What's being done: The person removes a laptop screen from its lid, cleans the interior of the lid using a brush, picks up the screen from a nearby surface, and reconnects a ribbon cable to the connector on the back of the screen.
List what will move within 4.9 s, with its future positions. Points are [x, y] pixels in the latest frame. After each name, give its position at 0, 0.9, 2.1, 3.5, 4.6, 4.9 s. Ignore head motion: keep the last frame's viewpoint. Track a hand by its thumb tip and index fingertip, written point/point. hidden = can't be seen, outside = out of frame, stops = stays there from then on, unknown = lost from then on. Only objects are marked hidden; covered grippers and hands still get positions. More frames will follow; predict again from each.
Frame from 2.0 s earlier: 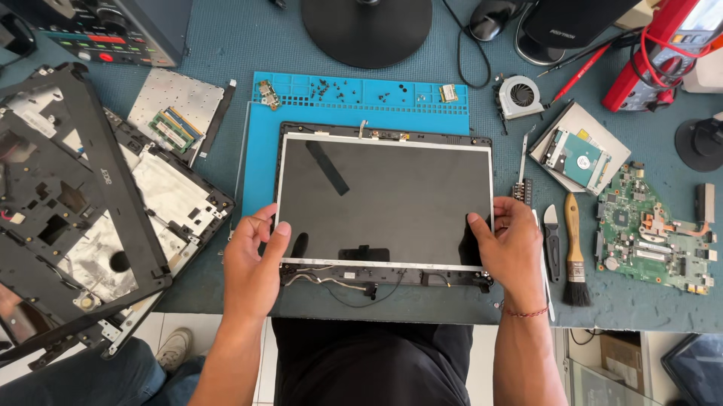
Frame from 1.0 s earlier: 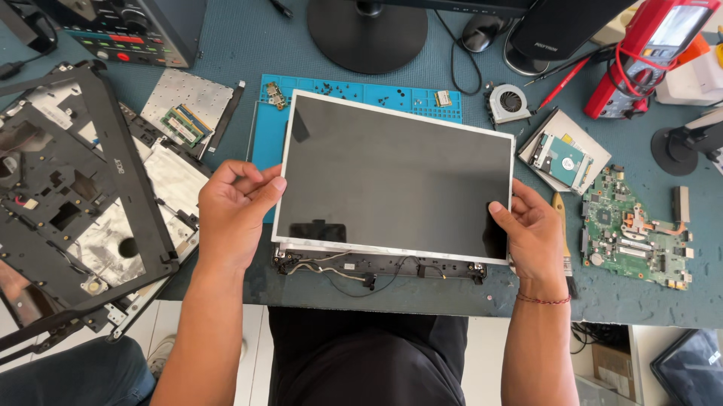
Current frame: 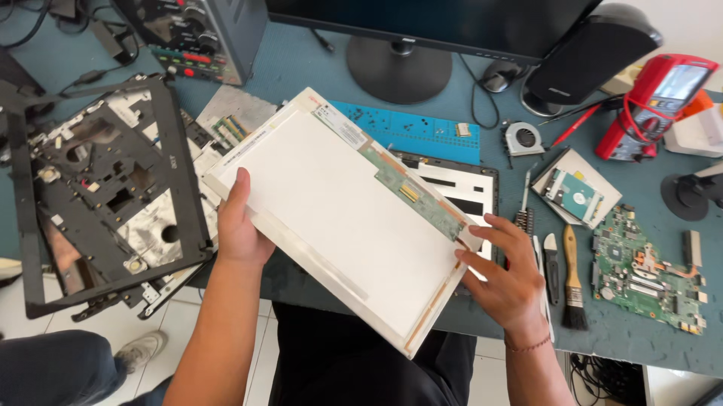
laptop screen panel: [342, 220] [404, 173] [114, 208] [114, 200] [192, 243] [192, 243]
foil-lined laptop lid: [452, 197] [452, 197] [452, 197] [452, 197] [452, 197] [405, 224]
left hand: [241, 173]/[269, 152] [255, 234]/[248, 204] [102, 310]/[72, 311] [109, 313]/[66, 338] [326, 225]/[323, 215] [336, 234]/[325, 217]
right hand: [460, 258]/[460, 256] [541, 156]/[533, 144] [150, 149]/[123, 84] [474, 206]/[478, 175] [536, 251]/[537, 250] [463, 236]/[477, 218]

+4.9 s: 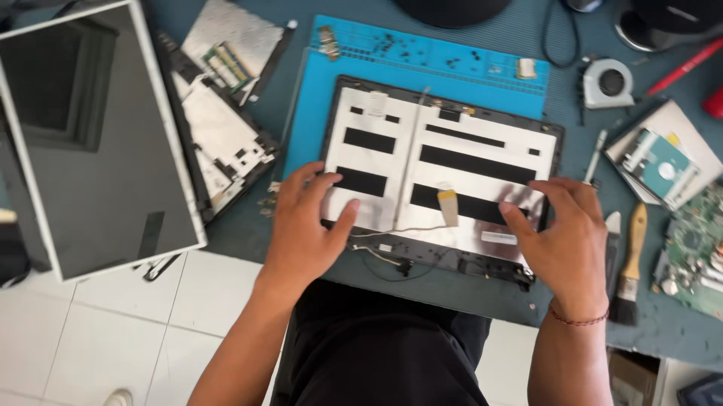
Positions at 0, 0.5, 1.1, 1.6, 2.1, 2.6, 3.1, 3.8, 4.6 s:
foil-lined laptop lid: [435, 177] [434, 177] [442, 164] [433, 154] [419, 145] [424, 154] [449, 144] [463, 137] [494, 144]
wooden-handled brush: [631, 262] [631, 262] [631, 262] [631, 262] [671, 266] outside [675, 300] [573, 319] [466, 298]
left hand: [354, 201]/[342, 176] [364, 187]/[335, 159] [355, 161]/[321, 153] [323, 140]/[313, 130] [321, 138]/[314, 126] [331, 137]/[318, 126] [334, 128]/[328, 110] [336, 127]/[337, 111] [346, 126]/[349, 104]
right hand: [509, 209]/[530, 187] [512, 215]/[552, 192] [522, 214]/[573, 183] [558, 221]/[590, 195] [617, 281]/[644, 275] [637, 282]/[664, 290] [598, 251]/[598, 255] [517, 277]/[517, 284] [428, 270]/[428, 272]

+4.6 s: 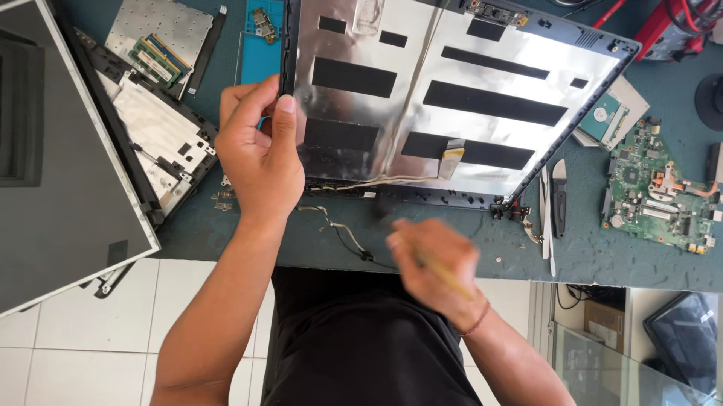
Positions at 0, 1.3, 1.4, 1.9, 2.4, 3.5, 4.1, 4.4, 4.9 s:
foil-lined laptop lid: [435, 101] [446, 106] [448, 109] [443, 101] [442, 101] [439, 111] [429, 116] [432, 114] [447, 107]
wooden-handled brush: [424, 250] [366, 243] [391, 237] [376, 219] [402, 144] [356, 207] [437, 135] [402, 217] [359, 239]
left hand: [283, 100]/[283, 77] [278, 119]/[276, 96] [281, 122]/[279, 99] [276, 122]/[277, 101] [270, 122]/[276, 103] [270, 113]/[278, 106] [262, 117]/[278, 125] [265, 111]/[278, 118] [275, 96]/[289, 104]
right hand: [392, 237]/[393, 239] [330, 243]/[333, 237] [346, 229]/[346, 225] [324, 205]/[327, 193] [371, 121]/[376, 90] [383, 109]/[388, 83] [405, 117]/[399, 113] [360, 207]/[354, 196] [334, 236]/[332, 232]

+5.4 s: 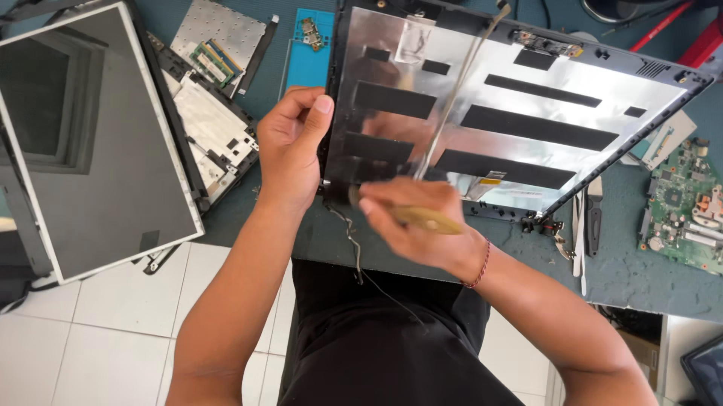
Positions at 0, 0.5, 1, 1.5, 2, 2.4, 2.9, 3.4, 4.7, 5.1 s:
foil-lined laptop lid: [488, 115] [490, 115] [476, 122] [431, 125] [431, 124] [434, 116] [435, 119] [442, 119] [458, 119] [466, 121]
wooden-handled brush: [401, 212] [393, 205] [542, 236] [617, 277] [619, 269] [652, 275] [656, 242] [638, 211] [531, 211] [476, 225]
left hand: [325, 99]/[331, 101] [330, 97]/[337, 101] [338, 106]/[337, 101] [310, 110]/[307, 115] [316, 105]/[307, 114] [318, 105]/[305, 110] [317, 107]/[303, 115] [320, 108]/[310, 117] [328, 101]/[324, 111] [324, 100]/[328, 107]
right hand: [368, 206]/[359, 194] [358, 209]/[357, 188] [501, 211]/[493, 207] [601, 251]/[592, 252] [597, 240]/[593, 239] [615, 231]/[605, 248] [614, 199]/[610, 205] [606, 190]/[585, 208] [500, 187]/[509, 171] [503, 184]/[506, 180]

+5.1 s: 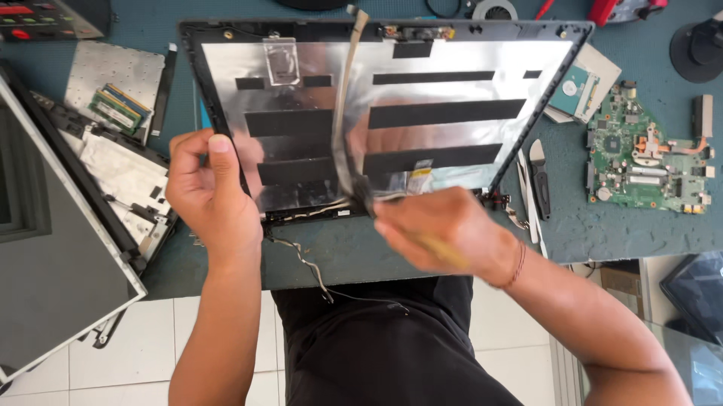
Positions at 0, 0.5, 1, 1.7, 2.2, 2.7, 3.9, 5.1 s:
foil-lined laptop lid: [378, 122] [377, 116] [389, 117] [391, 107] [389, 112] [386, 107] [378, 114] [381, 103]
wooden-handled brush: [409, 228] [445, 229] [376, 255] [360, 217] [334, 219] [335, 213] [447, 247] [416, 256]
left hand: [217, 135]/[229, 139] [219, 132]/[233, 136] [219, 135]/[232, 133] [213, 131]/[231, 132] [216, 134]/[230, 136] [218, 133]/[231, 134] [220, 120]/[232, 125] [222, 120]/[234, 122]
right hand: [426, 180]/[430, 175] [411, 208]/[411, 205] [355, 241]/[349, 234] [336, 225]/[325, 200] [313, 202]/[309, 179] [320, 182]/[307, 160] [415, 247]/[418, 238] [399, 245]/[393, 241]

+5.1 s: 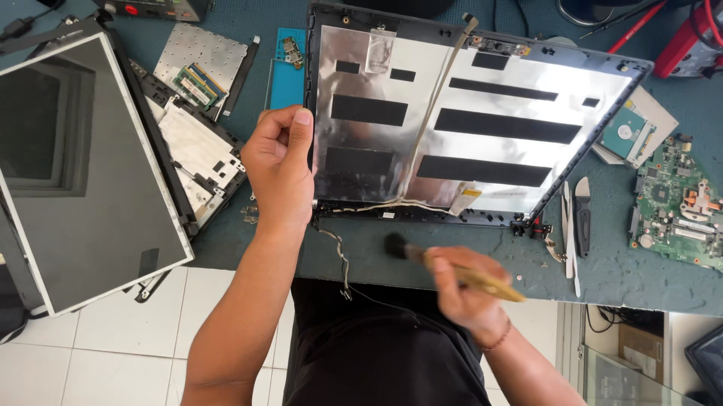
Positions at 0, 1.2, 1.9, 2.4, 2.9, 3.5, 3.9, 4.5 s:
foil-lined laptop lid: [452, 118] [449, 121] [452, 121] [458, 128] [435, 131] [426, 139] stops
wooden-handled brush: [454, 270] [480, 253] [437, 219] [361, 241] [433, 240] [531, 241] [503, 248] [435, 231]
left hand: [306, 112]/[314, 116] [299, 109]/[308, 115] [300, 114]/[307, 115] [304, 120]/[308, 121] [297, 124]/[303, 129] [314, 132]/[301, 125] [322, 134]/[302, 124] [308, 138]/[302, 122]
right hand: [439, 255]/[433, 251] [459, 240]/[452, 233] [404, 223]/[396, 217] [344, 228]/[336, 222] [416, 234]/[404, 219] [510, 228]/[507, 234] [485, 232]/[480, 236] [408, 223]/[403, 220]

